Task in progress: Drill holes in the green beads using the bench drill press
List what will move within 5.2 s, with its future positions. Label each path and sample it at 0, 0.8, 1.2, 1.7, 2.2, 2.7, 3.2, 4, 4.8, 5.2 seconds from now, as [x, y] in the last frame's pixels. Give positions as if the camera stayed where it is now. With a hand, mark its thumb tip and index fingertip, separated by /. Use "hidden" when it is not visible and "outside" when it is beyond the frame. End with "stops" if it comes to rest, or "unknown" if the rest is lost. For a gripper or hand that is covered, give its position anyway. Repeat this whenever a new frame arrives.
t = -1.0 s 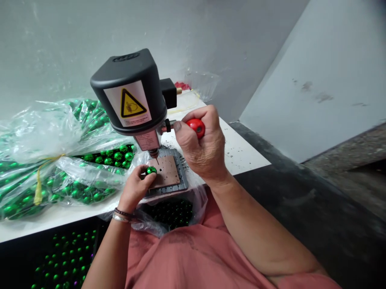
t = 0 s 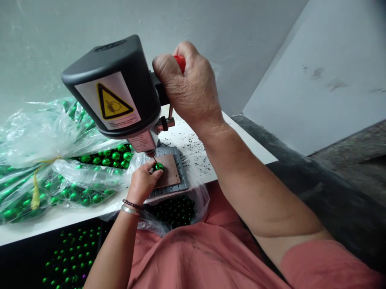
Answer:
drill press lever with red knob: [179, 64] [194, 149] [192, 160] [189, 100] [189, 102] [189, 102] [190, 104] [193, 126] [191, 107] [190, 100]
shiny green bead: [159, 167] [159, 168] [160, 167] [159, 181] hidden hidden hidden hidden hidden hidden
shiny green bead: hidden hidden hidden hidden [128, 182] [150, 177] [153, 170] [154, 170] [146, 173] [152, 249]
left hand: [160, 170]/[157, 162] [162, 171]/[160, 166] [162, 171]/[159, 167] [161, 187]/[162, 181] [150, 174]/[148, 167] [158, 177]/[156, 167] [159, 172]/[156, 162] [163, 172]/[162, 163] [160, 174]/[161, 166] [138, 172]/[139, 162]
right hand: [151, 56]/[178, 72] [178, 144]/[183, 148] [180, 157]/[181, 155] [171, 90]/[179, 102] [169, 95]/[178, 105] [166, 94]/[180, 106] [167, 97]/[181, 106] [173, 123]/[185, 129] [171, 110]/[180, 119] [166, 95]/[179, 102]

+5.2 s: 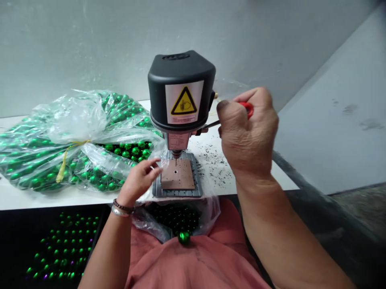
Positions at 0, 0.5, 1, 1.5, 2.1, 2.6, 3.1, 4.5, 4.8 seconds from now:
drill press lever with red knob: [245, 110] [245, 116] [247, 120] [245, 123] [245, 124] [245, 125] [244, 133] [245, 110] [245, 112]
shiny green bead: hidden hidden [162, 172] [164, 173] [172, 170] [174, 169] [177, 168] [187, 231] hidden
left hand: [158, 168]/[159, 159] [153, 155]/[148, 147] [161, 177]/[165, 166] [167, 177]/[163, 166] [171, 174]/[170, 161] [175, 173]/[173, 162] [178, 173]/[178, 164] [171, 175]/[172, 173] [170, 172]/[169, 164]
right hand: [222, 102]/[231, 110] [223, 106]/[232, 116] [225, 110]/[232, 119] [228, 111]/[233, 122] [230, 114]/[230, 122] [228, 116]/[230, 123] [224, 121]/[233, 129] [226, 102]/[227, 112] [224, 103]/[231, 113]

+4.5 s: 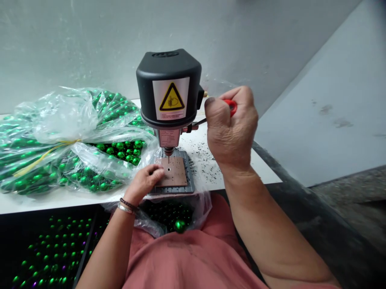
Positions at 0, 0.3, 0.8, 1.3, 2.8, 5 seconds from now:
drill press lever with red knob: [229, 107] [230, 109] [228, 116] [230, 116] [222, 150] [229, 121]
shiny green bead: hidden [159, 168] [164, 171] [165, 166] [170, 167] hidden
left hand: [164, 172]/[165, 170] [163, 169]/[163, 162] [165, 176]/[165, 166] [168, 170]/[166, 162] [172, 173]/[170, 163] [136, 152]/[139, 153]
right hand: [212, 99]/[214, 109] [210, 100]/[218, 110] [210, 106]/[219, 114] [212, 106]/[218, 115] [204, 143]/[210, 144] [210, 111]/[216, 120]

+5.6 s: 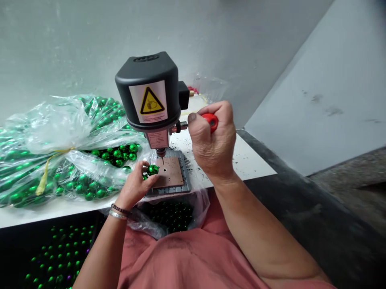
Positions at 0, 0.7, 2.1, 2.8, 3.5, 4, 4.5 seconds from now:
drill press lever with red knob: [209, 122] [202, 78] [205, 154] [209, 114] [210, 120] stops
shiny green bead: [153, 169] [162, 168] [165, 168] [160, 171] hidden hidden hidden
shiny green bead: [145, 176] [154, 170] [158, 169] [153, 173] [157, 175] [161, 170] [161, 167]
left hand: [156, 175]/[150, 165] [162, 173]/[161, 162] [165, 173]/[166, 164] [163, 176]/[162, 170] [163, 181]/[154, 168] [163, 175]/[159, 167] [160, 170]/[161, 162]
right hand: [190, 115]/[199, 121] [182, 73]/[199, 86] [192, 149]/[194, 148] [193, 108]/[199, 119] [193, 113]/[200, 121] [193, 115]/[200, 122] [192, 117]/[200, 121]

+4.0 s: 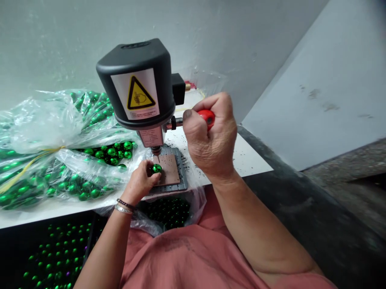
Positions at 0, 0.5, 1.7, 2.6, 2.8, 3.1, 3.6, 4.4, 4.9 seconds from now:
drill press lever with red knob: [206, 119] [206, 119] [203, 145] [201, 154] [204, 94] [204, 91] [205, 96] [205, 105] [203, 80]
shiny green bead: [156, 169] [156, 165] [161, 166] [160, 166] [158, 167] [162, 207] hidden hidden hidden
shiny green bead: hidden hidden hidden hidden hidden hidden hidden [145, 167] [156, 165]
left hand: [158, 174]/[155, 165] [155, 169]/[157, 160] [162, 171]/[160, 160] [162, 171]/[161, 161] [160, 172]/[159, 165] [153, 177]/[153, 164] [135, 151]/[133, 143] [147, 169]/[147, 161] [159, 168]/[155, 161]
right hand: [188, 110]/[195, 118] [186, 113]/[196, 117] [186, 136]/[194, 139] [186, 148]/[191, 144] [187, 89]/[193, 103] [185, 83]/[193, 98] [186, 86]/[194, 98] [188, 94]/[196, 104] [180, 68]/[199, 86]

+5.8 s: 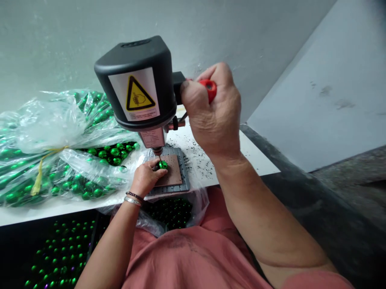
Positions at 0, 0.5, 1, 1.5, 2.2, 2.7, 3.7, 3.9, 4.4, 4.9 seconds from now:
drill press lever with red knob: [207, 90] [206, 147] [203, 156] [207, 145] [198, 84] [199, 89] [196, 63] [195, 64] [209, 120] [204, 150]
shiny green bead: hidden hidden hidden hidden [145, 182] [154, 170] [161, 164] stops
left hand: [165, 169]/[162, 160] [165, 170]/[163, 160] [165, 170]/[163, 163] [165, 171]/[164, 163] [129, 158]/[147, 165] [158, 175]/[154, 161] [162, 169]/[161, 159] stops
right hand: [184, 79]/[199, 97] [191, 137]/[196, 143] [189, 151]/[192, 148] [189, 137]/[194, 143] [189, 73]/[201, 101] [189, 77]/[201, 104] [181, 50]/[202, 75] [181, 52]/[202, 76] [187, 114]/[203, 126] [189, 141]/[197, 152]

